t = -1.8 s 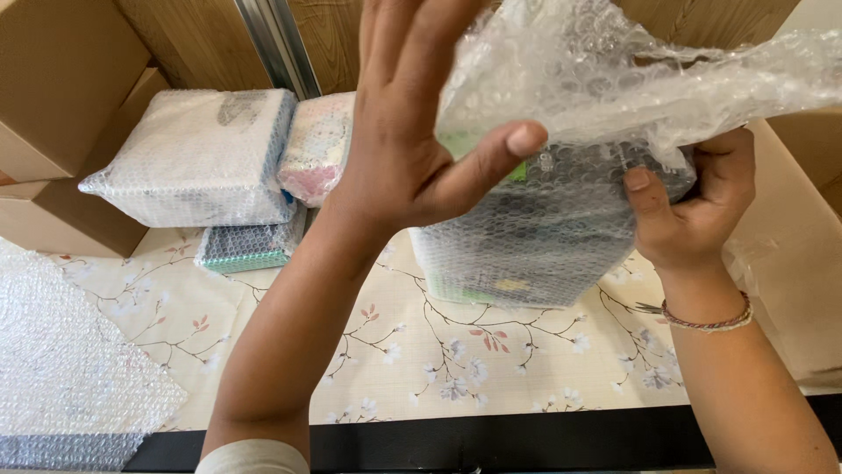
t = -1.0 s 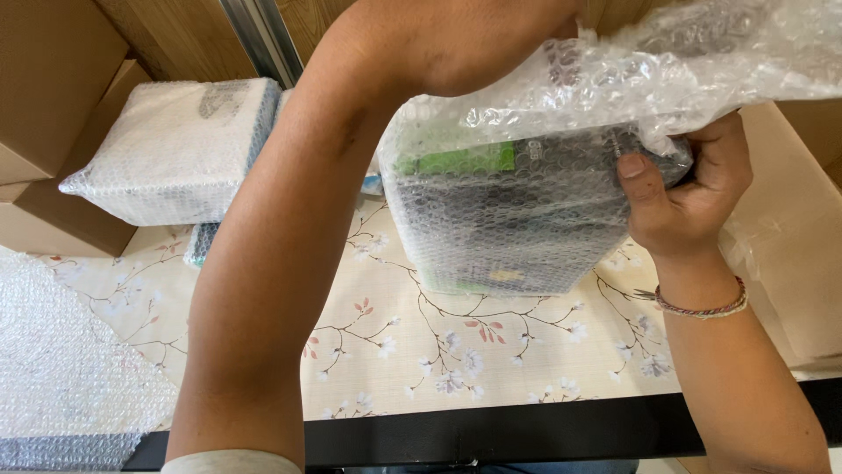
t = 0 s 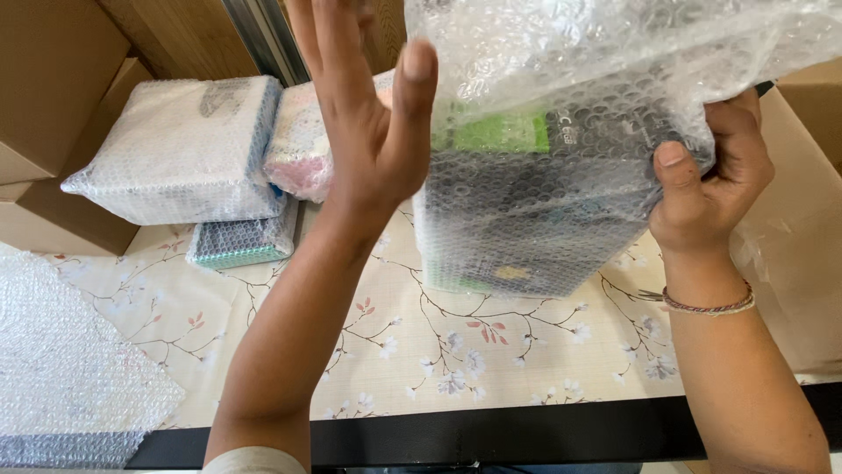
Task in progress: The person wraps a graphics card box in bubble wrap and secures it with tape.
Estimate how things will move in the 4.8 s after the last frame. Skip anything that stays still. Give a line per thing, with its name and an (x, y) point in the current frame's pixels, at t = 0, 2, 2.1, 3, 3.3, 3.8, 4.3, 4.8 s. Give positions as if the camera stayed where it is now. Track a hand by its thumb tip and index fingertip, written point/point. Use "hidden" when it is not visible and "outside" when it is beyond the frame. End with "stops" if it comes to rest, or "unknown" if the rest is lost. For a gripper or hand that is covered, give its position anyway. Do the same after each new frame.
bubble-wrapped ASUS graphics card box: (546, 187) (546, 183) (546, 183) (531, 190) (531, 186) (527, 189) (528, 188) (531, 196)
left hand: (418, 81)/outside (491, 123)/(478, 102) (491, 115)/(485, 84) (477, 72)/(455, 107) (506, 84)/(474, 62) (501, 45)/(480, 71) (511, 44)/(495, 32) (533, 47)/(499, 79)

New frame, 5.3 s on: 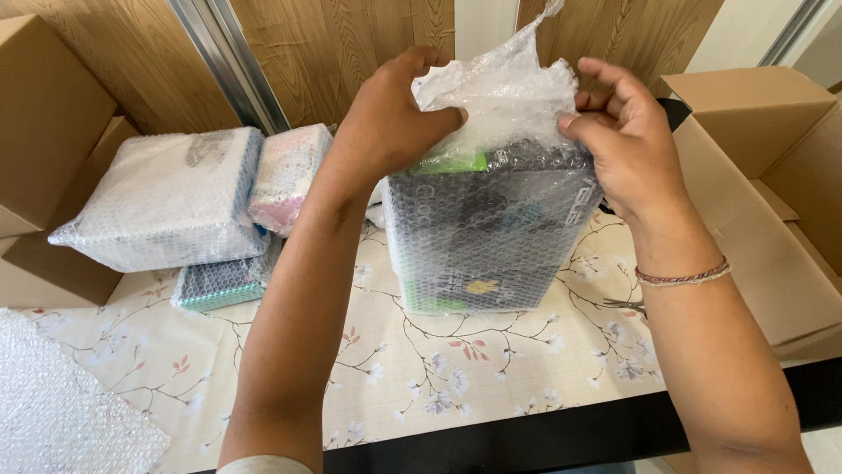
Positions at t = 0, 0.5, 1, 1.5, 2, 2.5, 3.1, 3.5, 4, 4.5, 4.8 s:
left hand: (455, 116)/(445, 62) (463, 120)/(459, 88) (448, 105)/(468, 78) (481, 99)/(465, 45) (465, 81)/(453, 72) (485, 135)/(489, 77) (493, 179)/(511, 117) (472, 88)/(513, 106) (549, 150)/(542, 108) (511, 63)/(501, 85) (546, 130)/(507, 42)
right hand: (561, 121)/(576, 65) (561, 126)/(546, 98) (547, 112)/(551, 81) (547, 98)/(558, 67) (550, 100)/(574, 71) (575, 115)/(591, 87) (541, 164)/(547, 146) (522, 185)/(520, 144) (531, 158)/(536, 157) (529, 142)/(532, 137) (528, 145)/(549, 149)

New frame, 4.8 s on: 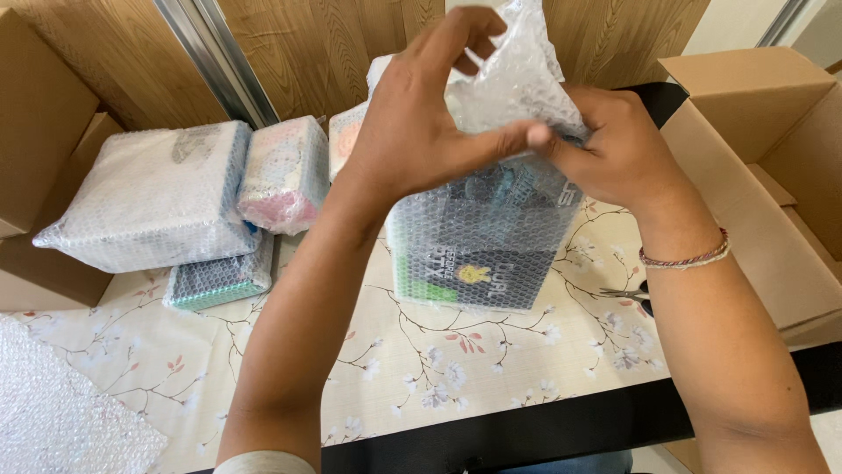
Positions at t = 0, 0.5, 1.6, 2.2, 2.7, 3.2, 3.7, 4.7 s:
bubble-wrapped ASUS graphics card box: (480, 211) (482, 209) (489, 216) (492, 223) (490, 216) (487, 212) (485, 212) (479, 208)
left hand: (538, 120)/(496, 27) (488, 83)/(464, 42) (492, 138)/(498, 26) (527, 101)/(495, 112) (516, 121)/(479, 80) (500, 116)/(460, 69) (494, 105)/(472, 90) (503, 126)/(497, 74)
right hand: (521, 136)/(543, 138) (545, 100)/(550, 52) (526, 54)/(529, 60) (516, 74)/(520, 68) (540, 41)/(547, 52) (526, 32)/(538, 45) (500, 115)/(526, 51) (511, 115)/(504, 82)

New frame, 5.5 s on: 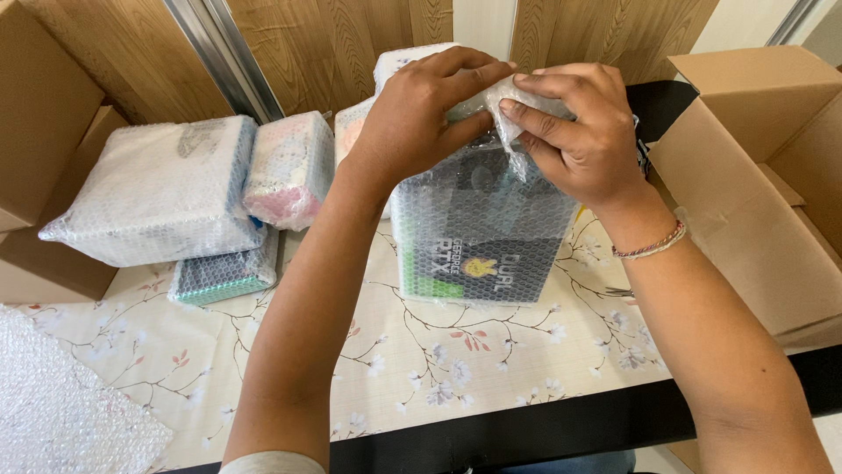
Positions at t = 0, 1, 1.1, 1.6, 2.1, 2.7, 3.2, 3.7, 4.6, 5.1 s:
bubble-wrapped ASUS graphics card box: (482, 204) (482, 193) (480, 192) (459, 184) (433, 235) (454, 291) (465, 287) stops
left hand: (493, 111)/(512, 67) (491, 101)/(498, 69) (488, 100)/(494, 57) (427, 133)/(436, 108) (348, 233)/(349, 187) (369, 304)/(358, 295) (374, 309)/(344, 285) (398, 328)/(374, 301) stops
right hand: (509, 120)/(500, 106) (540, 126)/(596, 62) (527, 146)/(582, 80) (498, 148)/(508, 89) (411, 199)/(404, 132) (405, 283)/(411, 266) (392, 294)/(401, 297) (400, 292)/(408, 292) (584, 212)/(596, 223) (582, 198)/(595, 211)

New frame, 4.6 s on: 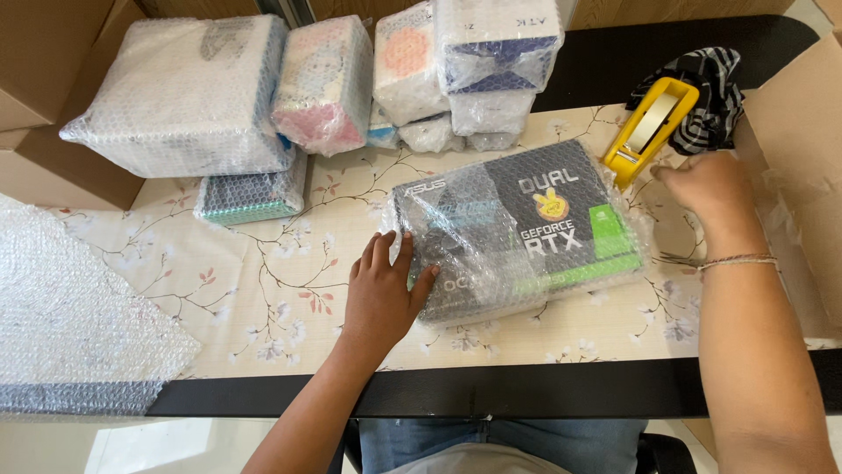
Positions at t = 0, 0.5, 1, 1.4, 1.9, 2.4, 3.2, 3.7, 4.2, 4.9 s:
strip of clear tape: hidden hidden (632, 150) (620, 158) (606, 179) (558, 156) (414, 234) (416, 236) (421, 234) hidden
left hand: (433, 271)/(409, 236) (434, 270)/(410, 237) (434, 271)/(409, 238) (435, 271)/(407, 237) (435, 272)/(408, 239) (439, 272)/(408, 241) (437, 275)/(393, 230) (435, 272)/(411, 247) (436, 271)/(417, 242) (441, 259)/(424, 223)
right hand: (657, 166)/(666, 180) (658, 149)/(670, 165) (631, 147)/(637, 156) (631, 154)/(628, 156) (613, 179)/(616, 186) (564, 164)/(561, 166) (416, 235)/(427, 242) (417, 239)/(430, 232) (431, 234)/(432, 224) (491, 225)/(491, 213)

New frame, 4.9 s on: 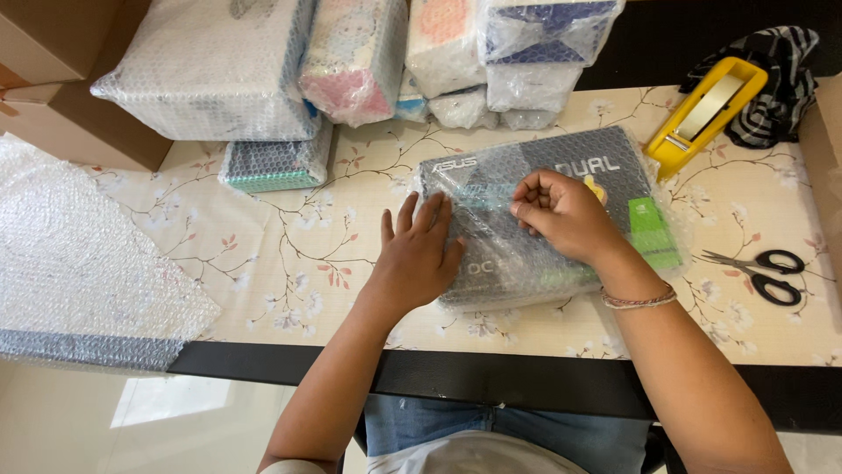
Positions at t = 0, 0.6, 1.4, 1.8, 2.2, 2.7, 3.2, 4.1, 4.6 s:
strip of clear tape: hidden hidden (680, 134) (672, 152) (660, 172) (680, 130) (542, 198) (534, 194) (539, 208)
left hand: (463, 243)/(448, 204) (559, 272)/(551, 201) (562, 275)/(534, 182) (565, 276)/(533, 184) (564, 276)/(534, 184) (560, 277)/(538, 185) (559, 277)/(535, 186) (560, 277)/(529, 183) (547, 236)/(525, 171)
right hand: (519, 210)/(520, 198) (705, 137)/(697, 149) (685, 135)/(682, 141) (675, 154)/(687, 166) (668, 168)/(673, 180) (696, 134)/(686, 139) (555, 200)/(549, 201) (540, 198)/(564, 196) (549, 216)/(554, 207)

